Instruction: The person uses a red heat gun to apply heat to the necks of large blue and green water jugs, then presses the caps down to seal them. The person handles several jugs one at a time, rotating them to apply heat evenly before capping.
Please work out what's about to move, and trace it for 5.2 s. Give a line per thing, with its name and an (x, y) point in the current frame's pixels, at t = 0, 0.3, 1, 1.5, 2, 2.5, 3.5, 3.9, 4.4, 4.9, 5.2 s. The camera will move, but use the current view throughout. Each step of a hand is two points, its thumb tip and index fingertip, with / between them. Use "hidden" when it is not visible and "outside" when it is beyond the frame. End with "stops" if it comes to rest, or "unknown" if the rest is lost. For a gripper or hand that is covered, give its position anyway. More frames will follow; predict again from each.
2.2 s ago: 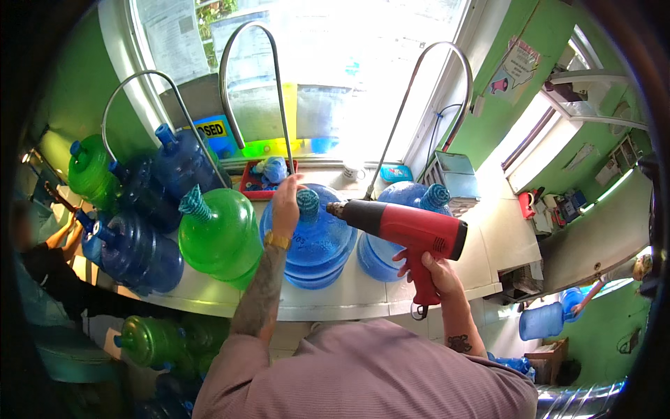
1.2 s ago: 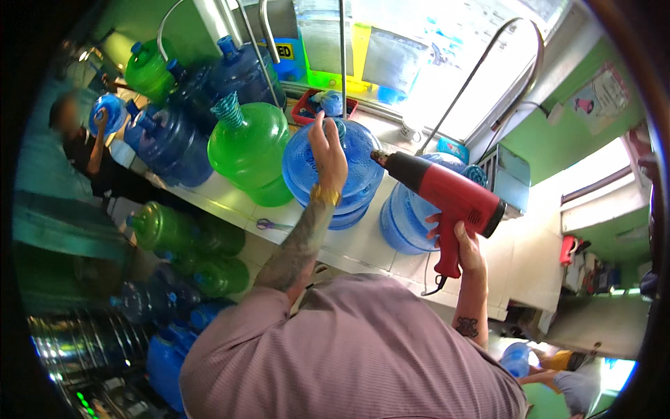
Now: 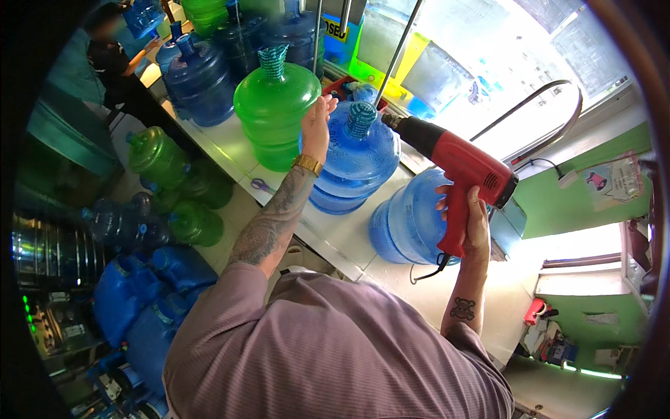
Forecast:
red heat gun: (461, 162) (466, 194) (335, 70) (320, 74) (311, 93) (327, 104) (349, 102) (326, 86) (388, 194) (412, 232) (464, 295)
blue water jug with striped seal and lettering: (351, 155) (350, 155) (353, 171) (353, 171) (353, 171) (353, 171) (353, 171) (353, 171) (353, 171) (353, 171) (358, 168)
green water jug with striped seal: (276, 113) (276, 113) (285, 112) (286, 110) (275, 106) (279, 110) (276, 109) (280, 100) stops
left hand: (319, 97)/(331, 96) (381, 110)/(366, 96) (290, 71)/(282, 58) (290, 80)/(283, 63) (275, 81)/(263, 57) (289, 40)/(305, 48) (291, 48)/(309, 54) (277, 40)/(284, 39) (287, 47)/(294, 48) (357, 89)/(365, 91) (384, 107)/(390, 118)
right hand: (477, 185)/(450, 177) (479, 220)/(461, 205) (338, 84)/(340, 88) (315, 89)/(332, 95) (304, 115)/(325, 114) (321, 129)/(337, 128) (349, 123)/(353, 128) (326, 109)/(336, 113) (362, 241)/(390, 226) (401, 261)/(407, 252) (452, 312)/(454, 298)

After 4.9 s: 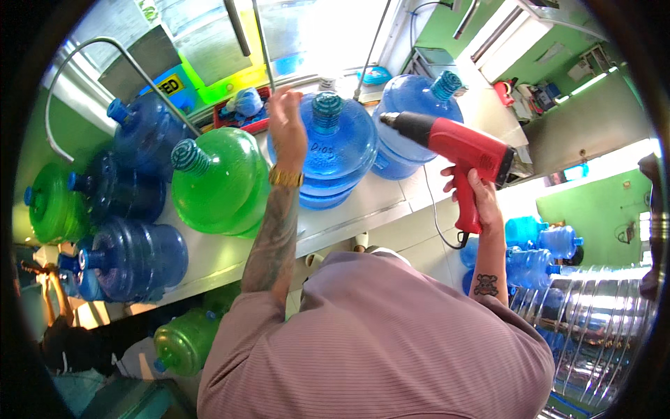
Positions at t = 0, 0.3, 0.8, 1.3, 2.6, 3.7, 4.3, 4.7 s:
red heat gun: (459, 145) (514, 144) (522, 118) (443, 72) (448, 66) stops
blue water jug with striped seal: (414, 117) (414, 117) (414, 117) (414, 117) (463, 121) (496, 101) (495, 46) (495, 46)
blue water jug with striped seal and lettering: (327, 147) (323, 150) (309, 156) (297, 162) (325, 151) stops
left hand: (290, 95)/(291, 90) (320, 85)/(328, 89) (300, 88)/(314, 91) (261, 130)/(270, 116) (340, 150)/(319, 140) (490, 127)/(477, 100) (303, 118)/(266, 128) (255, 136)/(248, 131)
right hand: (473, 168)/(456, 158) (519, 160)/(502, 150) (532, 141)/(508, 126) (453, 80)/(446, 65) (496, 98)/(469, 107) (495, 122)/(515, 104) (486, 82)/(487, 78) (457, 124)/(448, 120)

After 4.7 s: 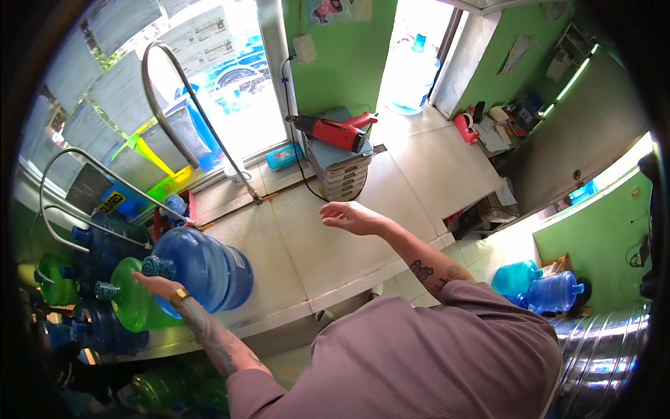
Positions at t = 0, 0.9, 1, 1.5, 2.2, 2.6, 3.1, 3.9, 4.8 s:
blue water jug with striped seal and lettering: (201, 270) (315, 240) (331, 239) (418, 180) (408, 93) (389, 85) stops
green water jug with striped seal: (136, 295) (136, 295) (136, 295) (136, 295) (136, 295) (136, 295) (136, 295) (170, 288) (321, 247)
left hand: (133, 275)/(138, 264) (295, 288)/(264, 255) (313, 288)/(281, 258) (412, 202)/(374, 176) (370, 253)/(355, 248) (366, 268)/(356, 260) (166, 306)/(165, 303) (117, 268)/(138, 273) (285, 267)/(282, 252)
right hand: (324, 224)/(321, 216) (301, 204)/(296, 214) (327, 200)/(318, 210) (423, 230)/(455, 193) (399, 104)/(426, 81) (402, 86)/(398, 82) (413, 247)/(410, 248) (199, 260)/(196, 252) (331, 191)/(299, 223)

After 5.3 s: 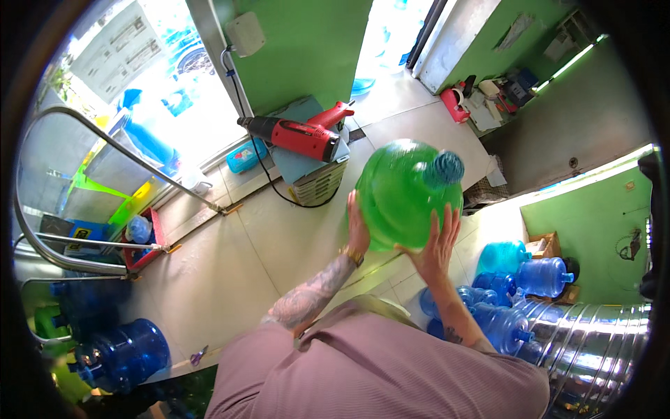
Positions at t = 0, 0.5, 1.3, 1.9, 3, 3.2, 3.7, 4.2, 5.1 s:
green water jug with striped seal: (406, 196) (414, 83) (416, 68) stops
deep blue water jug with handwriting: (120, 356) (120, 356) (126, 355) (132, 337) (229, 259) (225, 255) (212, 261) stops
pale blue water jug: (102, 383) (102, 383) (102, 383) (102, 383) (110, 357) (132, 333) (160, 291) stops
grey-blue water jug: (92, 299) (92, 299) (92, 299) (92, 299) (92, 299) (92, 299) (89, 281) (91, 298) (127, 344)
purple scissors: (199, 355) (199, 355) (199, 355) (199, 355) (199, 355) (199, 355) (199, 355) (238, 336) (306, 291)
blue jug cap: hidden hidden (87, 368) (91, 347) (190, 249) (179, 249) (156, 266) stops
blue jug cap: hidden hidden hidden (81, 392) (87, 366) (104, 342) (121, 295) stops
left hand: (365, 208)/(353, 191) (315, 254)/(298, 230) (87, 374)/(93, 370) (99, 324)/(94, 326) (84, 368)/(87, 361) (92, 349)/(97, 340) (59, 287)/(55, 285) (76, 307)/(74, 304) (101, 346)/(94, 340)
right hand: (398, 245)/(435, 211) (396, 112)/(418, 88) (321, 285)/(323, 272) (257, 306)/(251, 289) (198, 250)/(220, 223) (188, 248)/(212, 221) (205, 363)/(200, 357) (226, 346)/(224, 342) (289, 308)/(289, 300)

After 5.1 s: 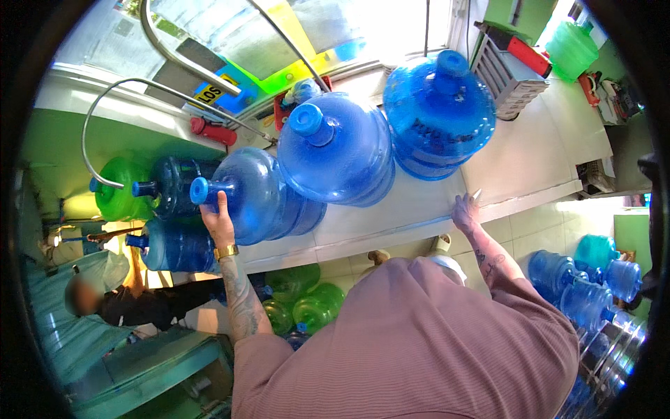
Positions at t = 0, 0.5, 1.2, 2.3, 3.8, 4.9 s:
deep blue water jug with handwriting: (438, 115) (438, 115) (457, 130) (459, 117) (517, 130) (426, 204)
purple scissors: (473, 199) (470, 196) (482, 75) (500, 176) (501, 202) (501, 202)
blue jug cap: (452, 64) (452, 64) (467, 73) (501, 171) hidden (477, 197)
left hand: (218, 193)/(205, 188) (418, 105)/(390, 77) (466, 80)/(451, 74) (462, 112)/(450, 85) (442, 142)/(454, 133) (522, 195)/(474, 151)
right hand: (456, 210)/(458, 202) (465, 196)/(470, 183) (484, 81)/(475, 70) (496, 177)/(502, 174) (590, 137)/(587, 112) (445, 168)/(443, 151)

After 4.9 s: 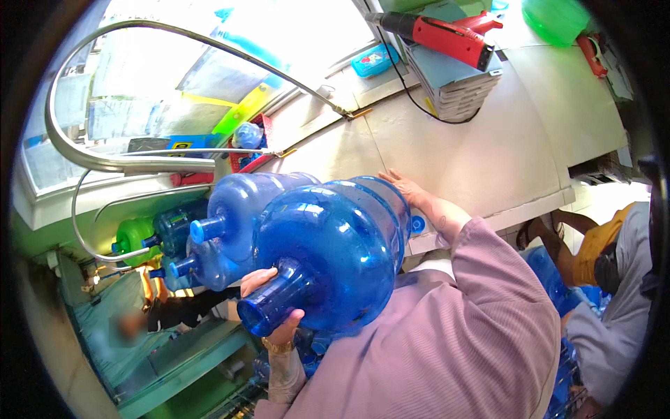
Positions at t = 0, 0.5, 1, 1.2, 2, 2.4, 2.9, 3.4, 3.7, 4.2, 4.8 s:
deep blue water jug with handwriting: (330, 251) (335, 185) (337, 172) (340, 174) (297, 214) stops
pale blue water jug: (249, 213) (249, 213) (249, 213) (249, 213) (249, 213) (249, 213) (256, 217) (260, 210) (257, 210) (251, 226) (278, 234)
grey-blue water jug: (215, 264) (215, 264) (215, 264) (215, 264) (219, 251) (198, 250) stops
purple scissors: (440, 230) (440, 230) (440, 230) (440, 230) (400, 237) (211, 226) (190, 230) (345, 241) (344, 247) (344, 257) hidden
blue jug cap: (199, 230) (199, 230) (199, 230) (199, 230) (199, 230) (199, 230) (194, 222) (351, 239) (349, 233) hidden hidden
left hand: (313, 312)/(267, 272) (323, 193)/(295, 175) (338, 165)/(302, 158) (344, 161)/(305, 156) (218, 253)/(200, 251) (202, 244)/(189, 236) (200, 185)/(205, 174) (232, 217)/(221, 197) (227, 219)/(217, 198) (206, 236)/(205, 218) (263, 233)/(271, 227)
right hand: (393, 181)/(389, 163) (377, 124)/(374, 102) (363, 103)/(359, 101) (398, 119)/(397, 115) (408, 233)/(412, 222) (231, 214)/(228, 195) (198, 220)/(212, 199) (352, 242)/(360, 237) (352, 243)/(360, 234) (352, 258)/(366, 250) (202, 304)/(213, 289)

